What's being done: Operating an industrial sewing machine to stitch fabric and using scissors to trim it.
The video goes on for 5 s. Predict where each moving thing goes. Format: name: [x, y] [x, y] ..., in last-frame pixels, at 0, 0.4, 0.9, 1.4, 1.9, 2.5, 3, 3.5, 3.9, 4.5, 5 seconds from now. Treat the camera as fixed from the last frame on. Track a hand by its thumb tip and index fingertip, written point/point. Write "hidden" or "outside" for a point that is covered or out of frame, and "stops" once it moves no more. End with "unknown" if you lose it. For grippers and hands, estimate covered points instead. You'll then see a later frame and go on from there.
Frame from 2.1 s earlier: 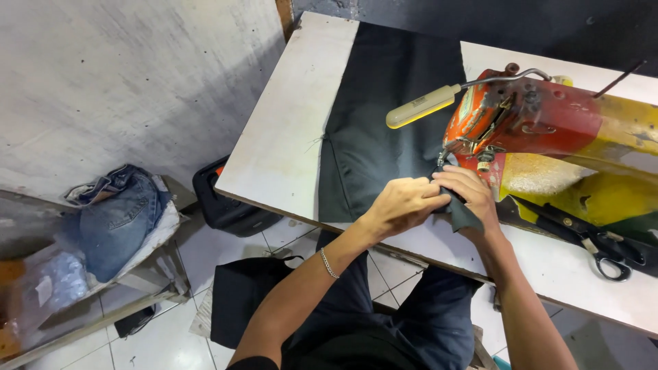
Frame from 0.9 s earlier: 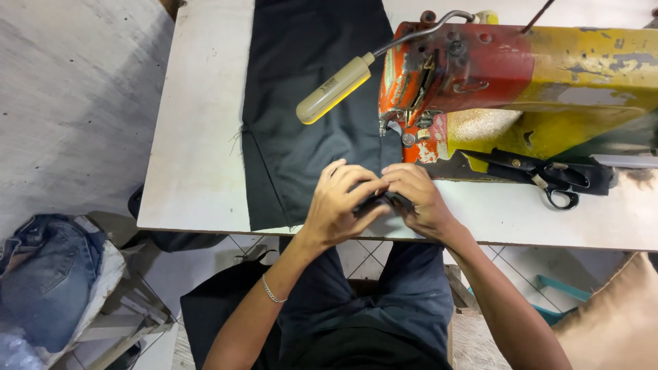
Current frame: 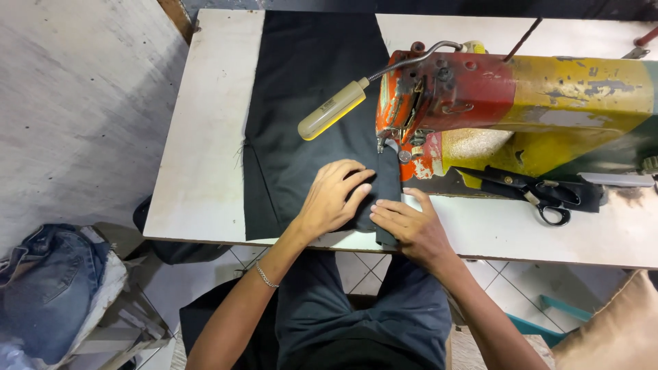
black fabric panel: [317, 134] [319, 131] [321, 134] [318, 115] [321, 118] [322, 116] [323, 110] [335, 102] stops
left hand: [368, 185]/[373, 174] [376, 189]/[383, 177] [386, 220]/[384, 174] [385, 204]/[382, 162] [391, 241]/[386, 204] [374, 229]/[377, 203] [349, 190]/[351, 162] [326, 179]/[321, 145] [304, 176]/[286, 143] [307, 175]/[289, 142] [308, 177]/[291, 145]
right hand: [380, 227]/[373, 215] [387, 241]/[373, 234] [385, 176]/[388, 163] [387, 166]/[389, 148] [391, 189]/[381, 182] [396, 200]/[381, 200] [397, 198]/[379, 193] [400, 202]/[379, 186] [368, 206]/[376, 194] stops

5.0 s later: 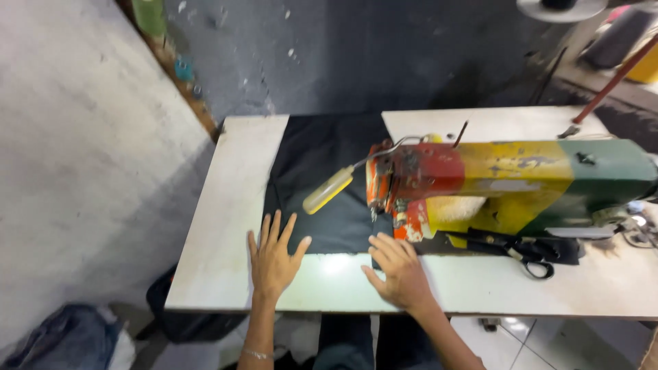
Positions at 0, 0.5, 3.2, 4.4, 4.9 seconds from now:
left hand: [307, 241]/[292, 216] [297, 264]/[281, 235] unknown
right hand: [363, 268]/[368, 251] [365, 267]/[369, 250] [364, 274]/[369, 257] [344, 279]/[337, 270] [356, 277]/[347, 267]

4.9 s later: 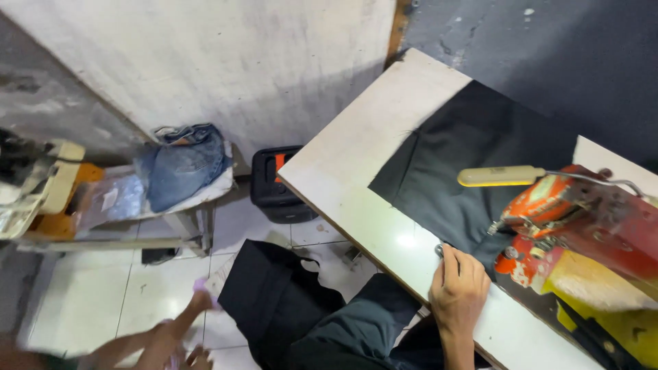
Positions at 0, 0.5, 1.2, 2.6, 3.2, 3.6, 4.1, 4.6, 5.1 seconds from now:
black fabric panel: [475, 170] [475, 170] [477, 157] [477, 159] [480, 159] [473, 160] [480, 153] [481, 155] [471, 154]
small metal thread snips: [441, 251] [560, 276] [598, 267] [598, 267] [582, 276] outside outside stops
left hand: [212, 336]/[196, 324] [453, 236]/[459, 225] [448, 270]/[471, 238] [469, 205]/[478, 192] [470, 203]/[478, 192] [468, 201]/[475, 186] [471, 239]/[487, 227] [482, 222]/[487, 219] [460, 207]/[471, 195]
right hand: [447, 261]/[445, 247] [565, 285]/[556, 271] [497, 262]/[475, 248] [482, 257]/[478, 241] [590, 291]/[589, 277] outside [491, 252]/[485, 240] [484, 250]/[481, 239] [487, 255]/[483, 242]

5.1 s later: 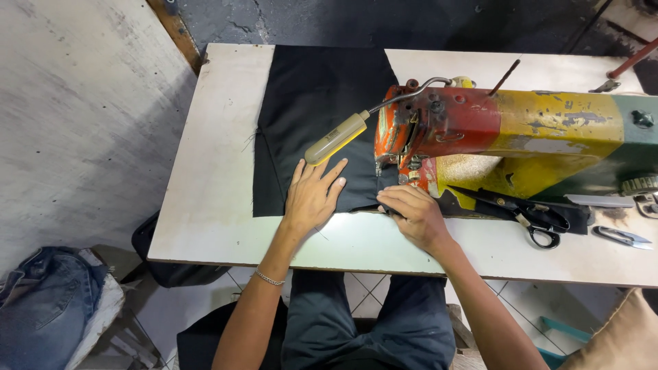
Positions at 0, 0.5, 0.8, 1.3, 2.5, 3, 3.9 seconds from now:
black fabric panel: [321, 128] [321, 126] [322, 125] [323, 127] [327, 125] [325, 119] [330, 116]
left hand: [343, 181]/[346, 163] [345, 179]/[344, 160] [370, 136]/[369, 131] [382, 157]/[380, 147] [379, 151]/[377, 143] [380, 142]/[368, 140] [362, 163]/[365, 151]
right hand: [389, 208]/[379, 200] [388, 206]/[380, 203] [381, 210]/[379, 206] [380, 210]/[379, 205] [377, 211]/[376, 207] [377, 207]/[376, 203] [387, 193]/[385, 191]

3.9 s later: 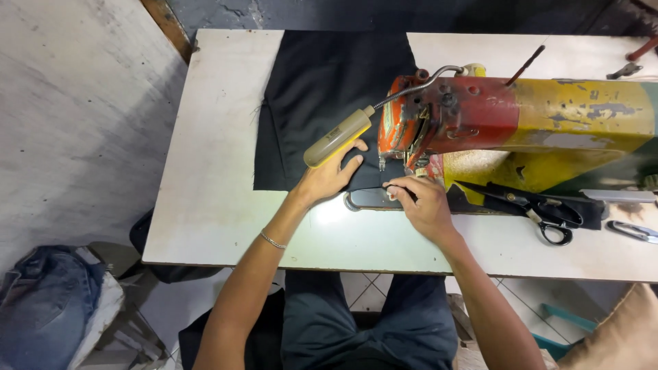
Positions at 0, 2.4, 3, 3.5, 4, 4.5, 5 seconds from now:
black fabric panel: [329, 108] [322, 93] [289, 98] [279, 98] [284, 103] [280, 107] [275, 105]
small metal thread snips: [631, 231] [631, 231] [631, 232] [631, 232] [623, 228] [347, 164] [345, 164]
left hand: [363, 158]/[366, 146] [378, 151]/[379, 136] [312, 116]/[310, 120] [305, 132]/[302, 135] [307, 136]/[301, 143] [304, 149]/[299, 153] [295, 147]/[293, 150]
right hand: [389, 190]/[387, 187] [638, 201]/[634, 205] [596, 202]/[601, 203] [612, 214]/[628, 229] [636, 241]/[611, 243] [339, 168]/[353, 162] [336, 164]/[351, 166]

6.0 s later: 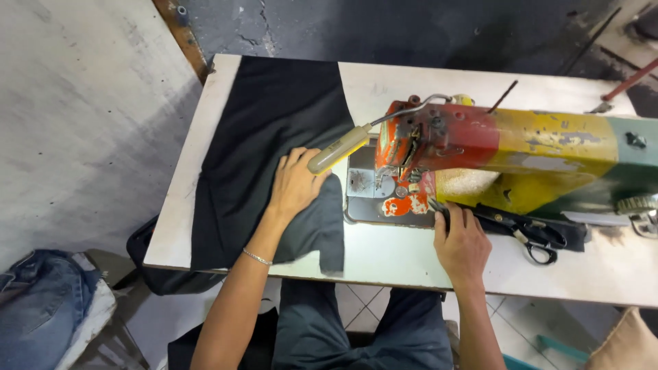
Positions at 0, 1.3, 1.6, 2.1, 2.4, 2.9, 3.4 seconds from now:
black fabric panel: [272, 166] [282, 167] [283, 166] [286, 167] [289, 168] stops
small metal thread snips: [438, 208] [341, 250] [340, 250] [340, 251] [364, 202] [362, 195] [355, 190]
left hand: [327, 172]/[322, 159] [340, 188]/[342, 182] [325, 166]/[328, 159] [340, 169]/[334, 181] [341, 169]/[335, 181] [340, 168]/[335, 171] [343, 172]/[341, 176]
right hand: [439, 213]/[449, 207] [335, 241]/[346, 226] [333, 240]/[345, 224] [335, 241]/[345, 226] [351, 202]/[361, 201] [354, 194]/[362, 201] [351, 190]/[359, 197]

